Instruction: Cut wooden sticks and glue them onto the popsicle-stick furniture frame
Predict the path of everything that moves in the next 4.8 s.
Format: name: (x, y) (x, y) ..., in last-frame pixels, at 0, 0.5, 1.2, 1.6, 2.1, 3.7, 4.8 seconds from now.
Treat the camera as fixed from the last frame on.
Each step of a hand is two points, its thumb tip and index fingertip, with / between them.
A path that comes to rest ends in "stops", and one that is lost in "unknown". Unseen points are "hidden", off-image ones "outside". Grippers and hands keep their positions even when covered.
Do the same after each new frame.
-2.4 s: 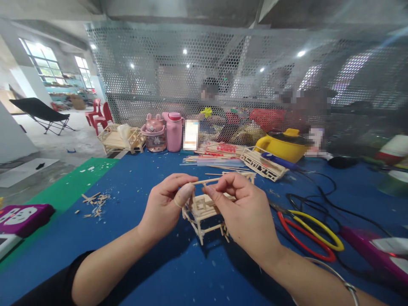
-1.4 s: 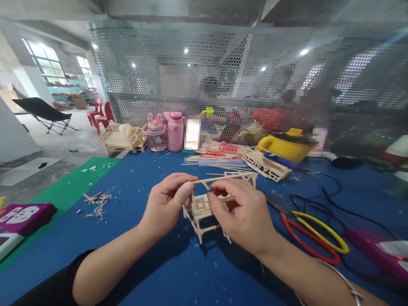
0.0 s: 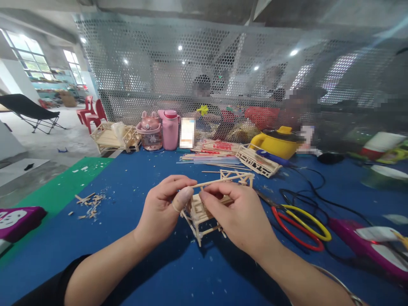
wooden stick bench frame: (205, 211) (206, 212) (207, 212) (208, 211) (211, 204) stops
blue hot glue gun: (273, 157) (273, 157) (273, 157) (273, 157) (273, 157) hidden (253, 183)
short wooden stick piece: (202, 189) (206, 189) (207, 189) (206, 188) (201, 184) (195, 181) (195, 182)
left hand: (191, 188)/(197, 186) (192, 191)/(198, 187) (193, 189)/(199, 188) (192, 187)/(196, 187) (186, 181)/(191, 181) (180, 174)/(185, 177) (180, 175)/(185, 177)
right hand: (202, 191)/(198, 201) (206, 192)/(203, 201) (209, 192)/(205, 201) (206, 191)/(204, 197) (226, 187)/(222, 194) unknown

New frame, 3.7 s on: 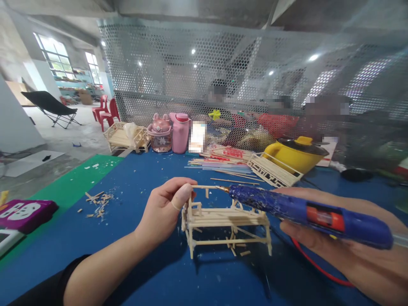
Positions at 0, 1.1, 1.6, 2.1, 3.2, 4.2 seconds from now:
wooden stick bench frame: (223, 219) (222, 220) (225, 218) (228, 219) (228, 191) (229, 200)
blue hot glue gun: hidden (282, 207) (322, 157) (279, 163) hidden (294, 178)
left hand: (192, 184)/(196, 187) (192, 185)/(196, 187) (191, 184)/(196, 185) (192, 185)/(196, 186) (195, 190)/(196, 191) (195, 219)/(204, 207)

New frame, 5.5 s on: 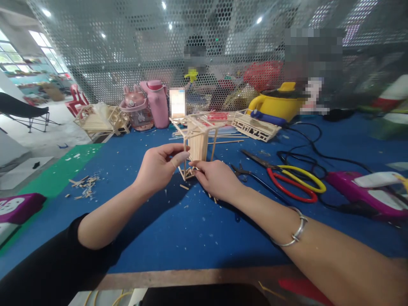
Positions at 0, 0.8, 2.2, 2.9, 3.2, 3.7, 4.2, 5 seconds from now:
wooden stick bench frame: (198, 144) (197, 145) (186, 148) stops
left hand: (187, 153)/(190, 150) (187, 153)/(190, 149) (185, 170)/(179, 183) (169, 153)/(168, 152) (150, 141)/(147, 141) (173, 159)/(174, 163) (195, 174)/(197, 165) (194, 174)/(200, 167)
right hand: (195, 170)/(190, 166) (192, 170)/(188, 171) (213, 149)/(204, 145) (258, 133)/(255, 138) (233, 194)/(230, 191) (223, 187)/(227, 191) (215, 176)/(221, 175) (206, 166)/(210, 162)

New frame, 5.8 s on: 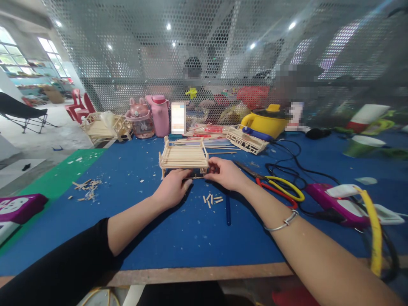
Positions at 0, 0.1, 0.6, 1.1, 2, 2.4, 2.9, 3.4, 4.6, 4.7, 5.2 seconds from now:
wooden stick bench frame: (185, 158) (184, 158) (183, 158) (182, 154) (180, 155) (178, 154) (179, 156) (178, 153) (180, 155) stops
short wooden stick piece: hidden hidden hidden hidden (220, 201) (220, 201) (219, 189) (190, 162) (189, 166) stops
left hand: (191, 179)/(195, 176) (195, 177)/(197, 177) (189, 180)/(189, 179) (188, 170)/(188, 173) (185, 173)/(186, 176) (181, 172)/(182, 175) (184, 173)/(184, 176) (184, 173)/(184, 164) (183, 166)/(185, 167) stops
right hand: (204, 176)/(206, 171) (205, 174)/(206, 171) (214, 179)/(217, 178) (210, 199)/(200, 194) (229, 173)/(231, 175) (225, 204)/(224, 200) (219, 188)/(221, 194) (191, 160)/(192, 164) (204, 156)/(205, 161) stops

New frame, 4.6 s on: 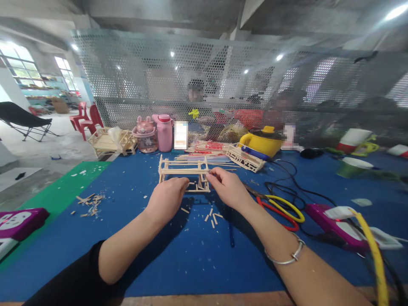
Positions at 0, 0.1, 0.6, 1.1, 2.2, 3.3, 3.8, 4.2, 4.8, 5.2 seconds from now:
wooden stick bench frame: (184, 173) (184, 173) (184, 173) (184, 173) (183, 173) (179, 179) stops
left hand: (187, 183)/(189, 184) (187, 184)/(189, 184) (187, 185)/(189, 186) (187, 185)/(189, 186) (186, 186)/(189, 187) (185, 198)/(184, 206) (194, 211)/(189, 223) (195, 218)/(197, 215) (187, 205)/(189, 208) (185, 202)/(186, 207)
right hand: (207, 174)/(208, 179) (206, 175)/(207, 181) (206, 175)/(207, 182) (206, 175)/(207, 182) (205, 176)/(207, 182) (215, 187)/(207, 182) (216, 212)/(213, 211) (221, 226)/(224, 223) (216, 228)/(212, 229) (212, 216)/(207, 216)

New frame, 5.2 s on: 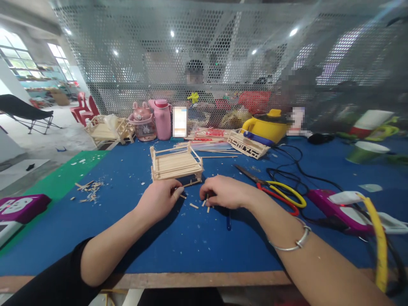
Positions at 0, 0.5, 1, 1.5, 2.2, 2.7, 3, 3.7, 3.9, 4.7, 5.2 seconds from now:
blue-handled cutting pliers: (228, 218) (228, 218) (228, 218) (230, 194) (248, 201) (252, 192) (271, 205) (221, 214) stops
short wooden stick piece: hidden (216, 201) (189, 183) (192, 183) (197, 193) (212, 173) (210, 182) (207, 174) (207, 174) (209, 181) (211, 183)
left hand: (181, 188)/(183, 192) (183, 189)/(184, 193) (190, 183)/(191, 185) (191, 177)/(187, 184) (199, 188)/(201, 191) (213, 173)/(213, 170) (208, 178)/(209, 177) (207, 174)/(206, 171) (209, 175)/(207, 172) (210, 183)/(211, 176) (213, 180)/(213, 188)
right hand: (209, 201)/(204, 201) (220, 204)/(222, 202) (192, 183)/(191, 187) (224, 191)/(232, 187) (254, 219)/(249, 201) (253, 212)/(255, 181) (265, 208)/(245, 186) (224, 239)/(213, 184) (226, 242)/(214, 185) (222, 228)/(211, 183) (221, 226)/(204, 197)

